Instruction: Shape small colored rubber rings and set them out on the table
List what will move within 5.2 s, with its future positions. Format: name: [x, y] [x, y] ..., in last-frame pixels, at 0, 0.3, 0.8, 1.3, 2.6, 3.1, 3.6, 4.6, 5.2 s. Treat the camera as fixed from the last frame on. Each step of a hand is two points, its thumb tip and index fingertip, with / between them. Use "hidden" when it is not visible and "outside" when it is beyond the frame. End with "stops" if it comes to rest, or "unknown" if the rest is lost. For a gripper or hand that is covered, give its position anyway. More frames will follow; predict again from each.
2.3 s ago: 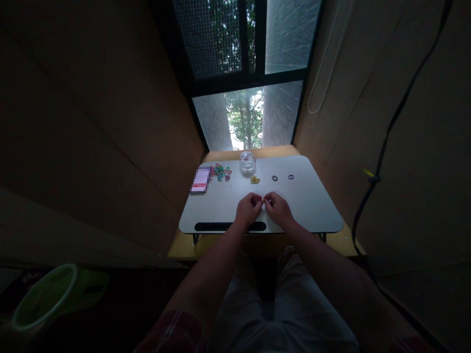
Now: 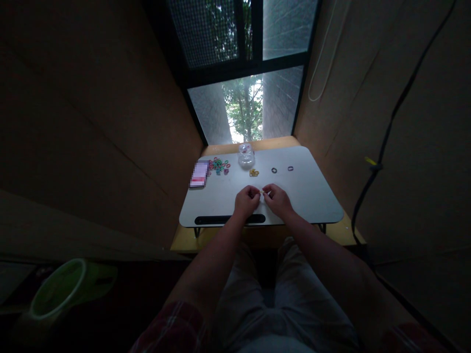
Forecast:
small yellow rubber ring: [262, 191] [262, 193] [251, 184] [248, 173] stops
small yellow rubber ring: hidden hidden hidden hidden hidden hidden [217, 154] [221, 154] [228, 154]
left hand: [258, 195]/[258, 194] [259, 194]/[258, 194] [248, 183]/[248, 182] [246, 175]/[246, 174] [217, 165]/[219, 161] [218, 162]/[217, 161] [218, 151]/[216, 154] [220, 156]/[221, 154] [227, 152]/[227, 154]

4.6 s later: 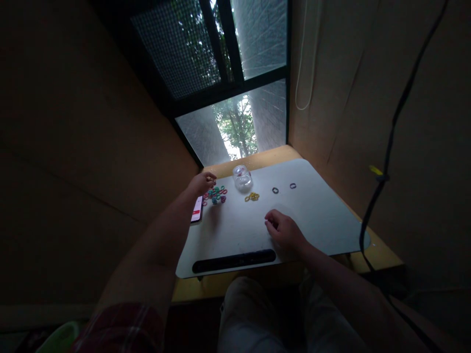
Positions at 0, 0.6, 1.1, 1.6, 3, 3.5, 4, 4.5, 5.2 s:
small yellow rubber ring: [216, 180] [223, 181] [265, 219] stops
left hand: [215, 183]/[216, 180] [221, 180]/[221, 180] [264, 219]/[263, 219] [263, 223]/[265, 216] [265, 220]/[264, 220] [263, 220]/[264, 219] [264, 222]/[265, 220] [265, 222]/[264, 224] [265, 222]/[264, 225]

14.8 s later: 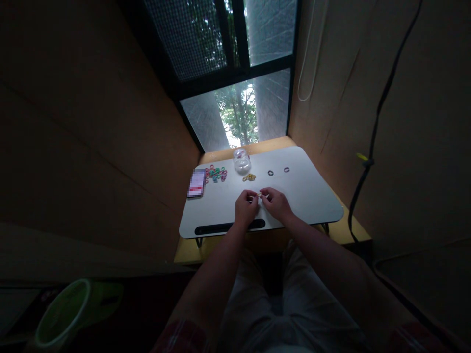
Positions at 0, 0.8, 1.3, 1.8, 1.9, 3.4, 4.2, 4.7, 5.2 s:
small yellow rubber ring: [260, 195] [259, 194] [246, 179] [245, 177] [244, 178] hidden hidden hidden hidden
left hand: [257, 196]/[256, 196] [256, 194]/[255, 194] [245, 177]/[245, 177] [242, 175]/[244, 173] [241, 175]/[242, 171] [220, 172]/[221, 172] [213, 172]/[215, 171] [213, 169]/[210, 169] [211, 170]/[210, 168]
right hand: [262, 196]/[260, 192] [263, 195]/[262, 194] [262, 195]/[261, 196] [261, 195]/[261, 197] [261, 195]/[261, 197] [262, 197]/[262, 200] stops

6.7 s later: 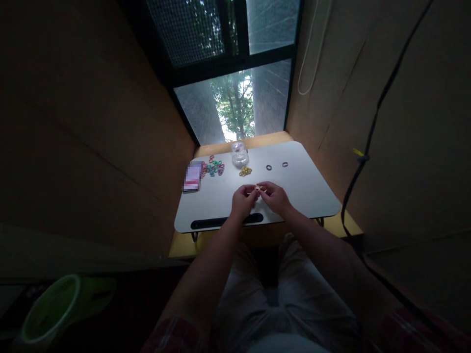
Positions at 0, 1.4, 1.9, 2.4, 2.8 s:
right hand: [259, 191]/[257, 186] [260, 191]/[260, 193] stops

